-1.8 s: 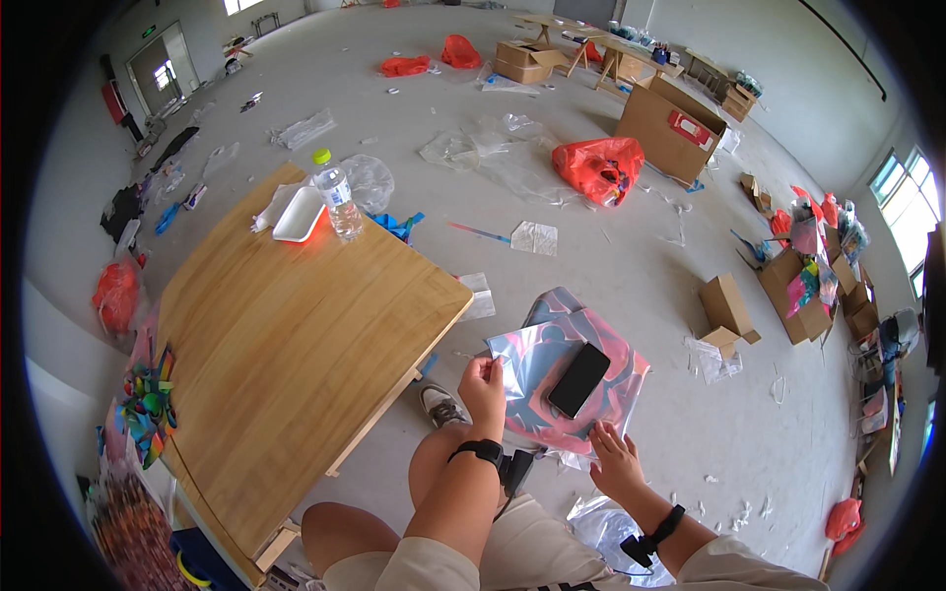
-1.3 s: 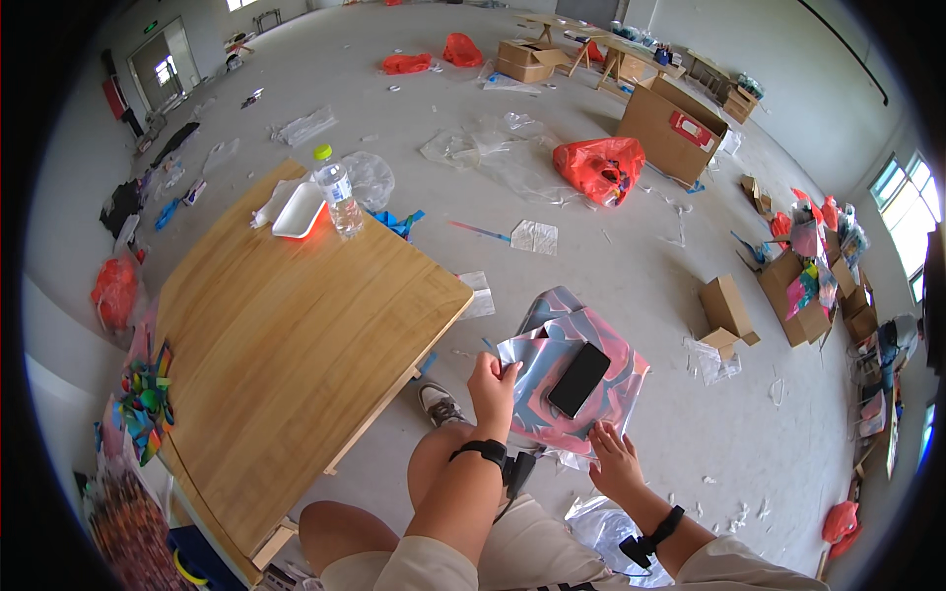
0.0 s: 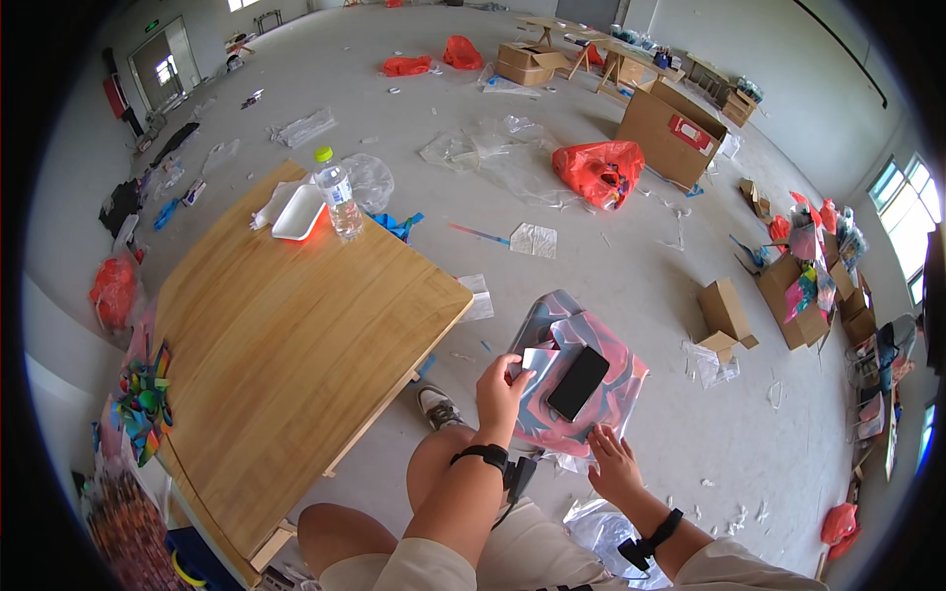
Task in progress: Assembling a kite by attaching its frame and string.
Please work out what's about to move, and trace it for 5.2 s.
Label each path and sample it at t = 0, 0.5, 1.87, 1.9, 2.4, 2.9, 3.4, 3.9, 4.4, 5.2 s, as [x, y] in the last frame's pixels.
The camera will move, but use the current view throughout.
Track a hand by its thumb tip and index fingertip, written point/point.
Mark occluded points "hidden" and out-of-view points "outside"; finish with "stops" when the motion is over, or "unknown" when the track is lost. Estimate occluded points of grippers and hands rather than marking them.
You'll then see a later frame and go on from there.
black smartphone: [578, 383] [578, 383] [578, 383] [578, 383] [578, 383] [578, 383] [578, 383] [580, 382] [578, 374] [560, 354]
left hand: [533, 370]/[517, 364] [514, 365]/[505, 368] [522, 364]/[505, 366] [523, 364]/[506, 366] [523, 364]/[513, 361] [513, 363]/[503, 363] [515, 364]/[506, 356] [542, 392]/[530, 377] [551, 411]/[548, 394] [560, 436]/[563, 415]

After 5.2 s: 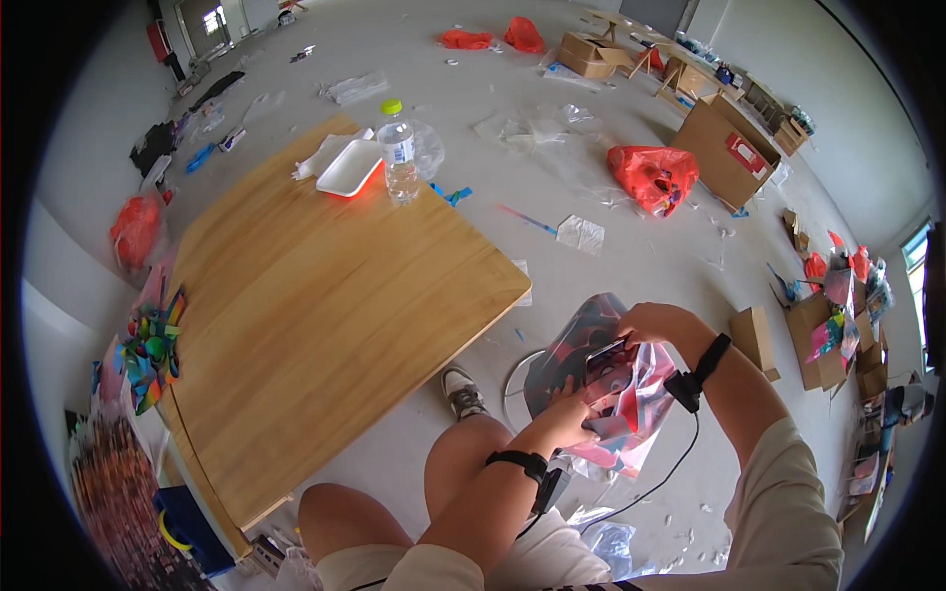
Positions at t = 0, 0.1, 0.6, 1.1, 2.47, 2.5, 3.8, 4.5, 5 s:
pink cartoon-printed kite sheet: [624, 406] [626, 407] [622, 417] [648, 412] outside outside [329, 406] [294, 370] [290, 360]
black smartphone: [608, 359] [610, 363] [601, 385] [617, 370] stops
left hand: [591, 443]/[597, 422] [592, 440]/[599, 420] [593, 434]/[593, 414] [636, 436]/[645, 402] outside outside [233, 400]/[218, 377] [300, 421]/[279, 380] [321, 417]/[295, 378]
right hand: [631, 347]/[619, 339] [635, 348]/[622, 342] [611, 368]/[605, 366] [713, 404]/[711, 389] outside outside [386, 281]/[373, 273] [357, 354]/[339, 315] [356, 376]/[342, 334]

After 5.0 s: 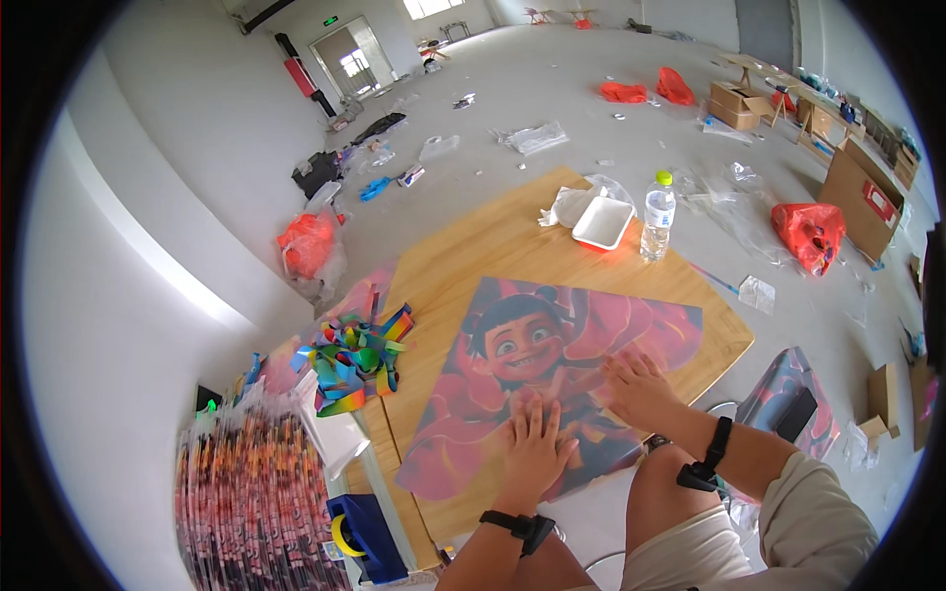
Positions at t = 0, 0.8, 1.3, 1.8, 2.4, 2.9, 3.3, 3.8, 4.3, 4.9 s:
thin white kite rod: hidden hidden hidden hidden hidden [685, 550] [716, 501] [711, 482] [714, 474] [647, 461]
left hand: [573, 441]/[554, 405] [574, 426]/[553, 392] [444, 544]/[446, 541] [417, 547]/[426, 553] outside outside [438, 579]/[438, 575] [428, 549]/[426, 546] [429, 549]/[425, 547] [420, 561]/[418, 557]
right hand: [612, 407]/[606, 369] [675, 540]/[647, 527] [684, 531]/[672, 532] [671, 540]/[656, 540] [677, 540]/[662, 542] outside [674, 546]/[664, 556] [658, 550]/[645, 558] stops

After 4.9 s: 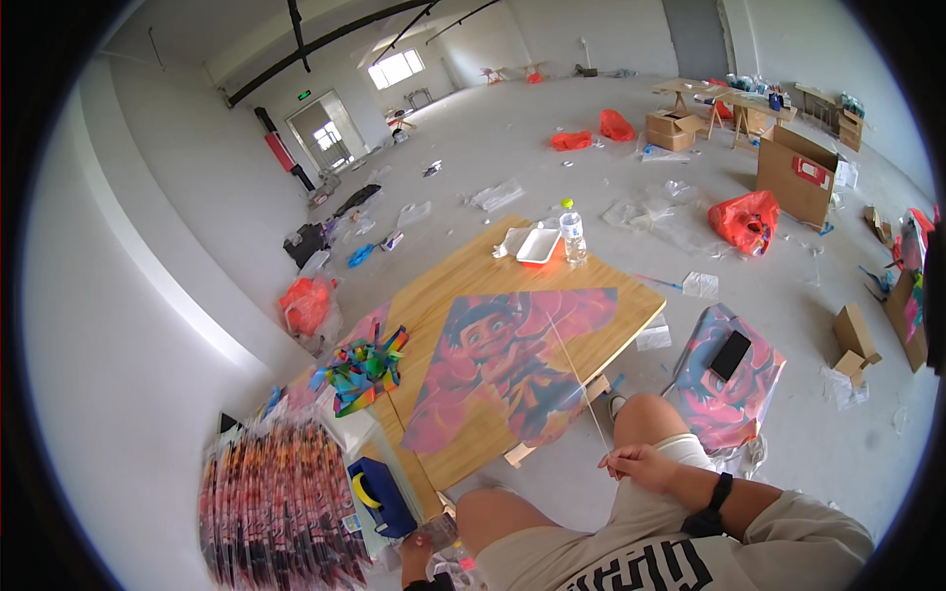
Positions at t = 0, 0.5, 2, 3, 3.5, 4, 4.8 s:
thin white kite rod: [581, 386] [583, 386] [493, 531] [486, 520] [490, 509] [481, 412] [509, 366]
left hand: [428, 539]/[427, 537] [426, 535]/[425, 533] [371, 537]/[377, 528] [378, 532]/[381, 522] [403, 510]/[391, 505] [438, 386]/[432, 383] [471, 336]/[475, 328]
right hand: [610, 462]/[601, 470] [610, 463]/[600, 471] [635, 493]/[623, 498] [632, 489]/[616, 494] [628, 490]/[613, 492] [574, 471]/[555, 460] [551, 424]/[549, 415]

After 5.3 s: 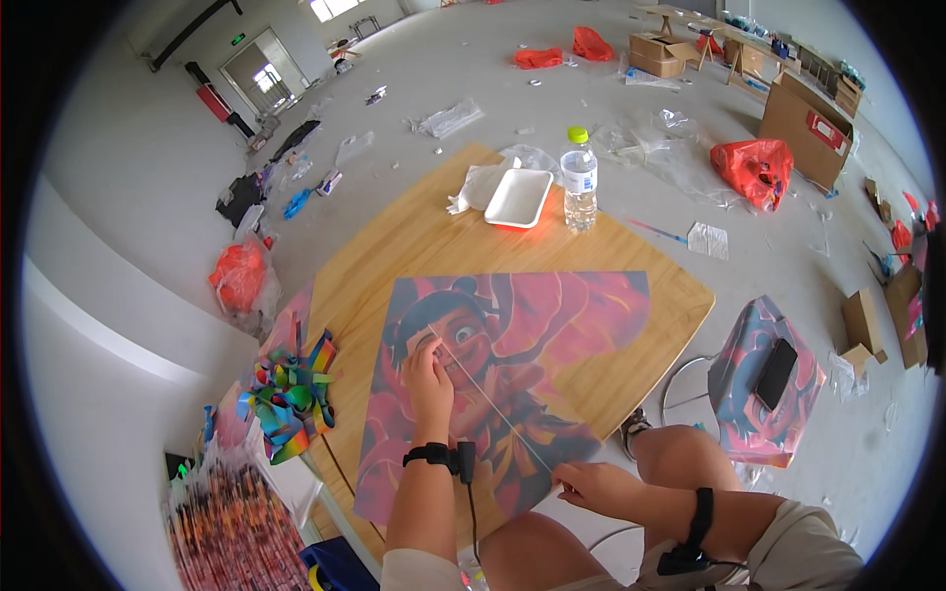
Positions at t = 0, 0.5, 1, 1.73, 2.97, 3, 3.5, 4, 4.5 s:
thin white kite rod: [491, 400] [494, 399] [464, 368] stops
left hand: [434, 360]/[439, 342] [443, 358]/[441, 337] [446, 359]/[440, 339] [445, 357]/[441, 337] [445, 357]/[439, 336] [445, 357]/[439, 336] [406, 359]/[404, 343] [295, 586]/[287, 562] outside
right hand: [565, 497]/[562, 484] [575, 491]/[570, 485] [533, 446]/[526, 434] [518, 426]/[519, 420] [517, 424]/[520, 418] [518, 424]/[519, 419] [529, 442]/[523, 432] unknown

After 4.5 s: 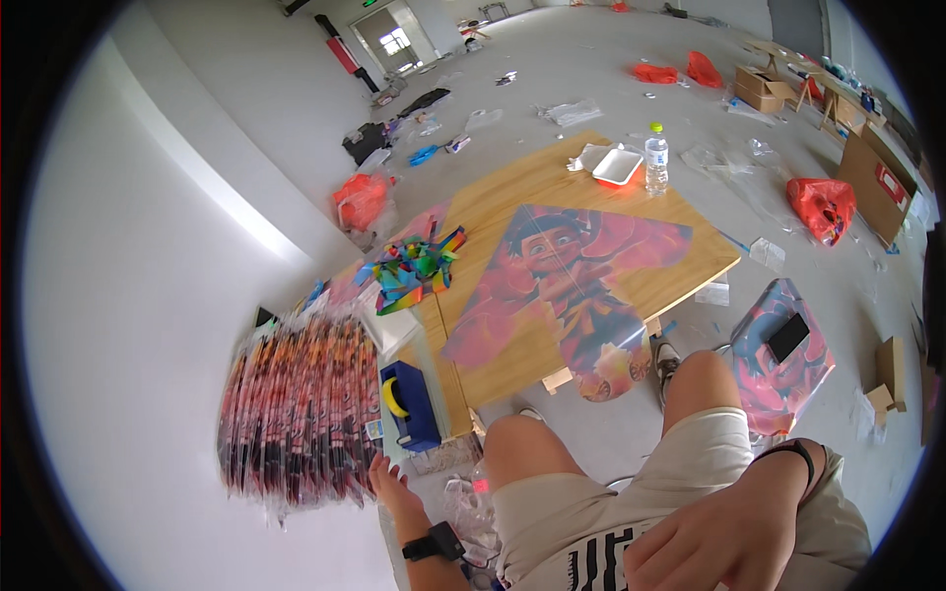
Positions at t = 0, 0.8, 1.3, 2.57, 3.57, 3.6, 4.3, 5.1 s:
left hand: [382, 462]/[378, 453] [520, 436]/[515, 417] [504, 438]/[502, 431] [509, 432]/[509, 421] [396, 415]/[411, 421] [395, 411]/[412, 418] [421, 539]/[428, 532] outside
right hand: outside [606, 312]/[608, 307] [582, 305]/[590, 296] [577, 306]/[569, 307] unknown

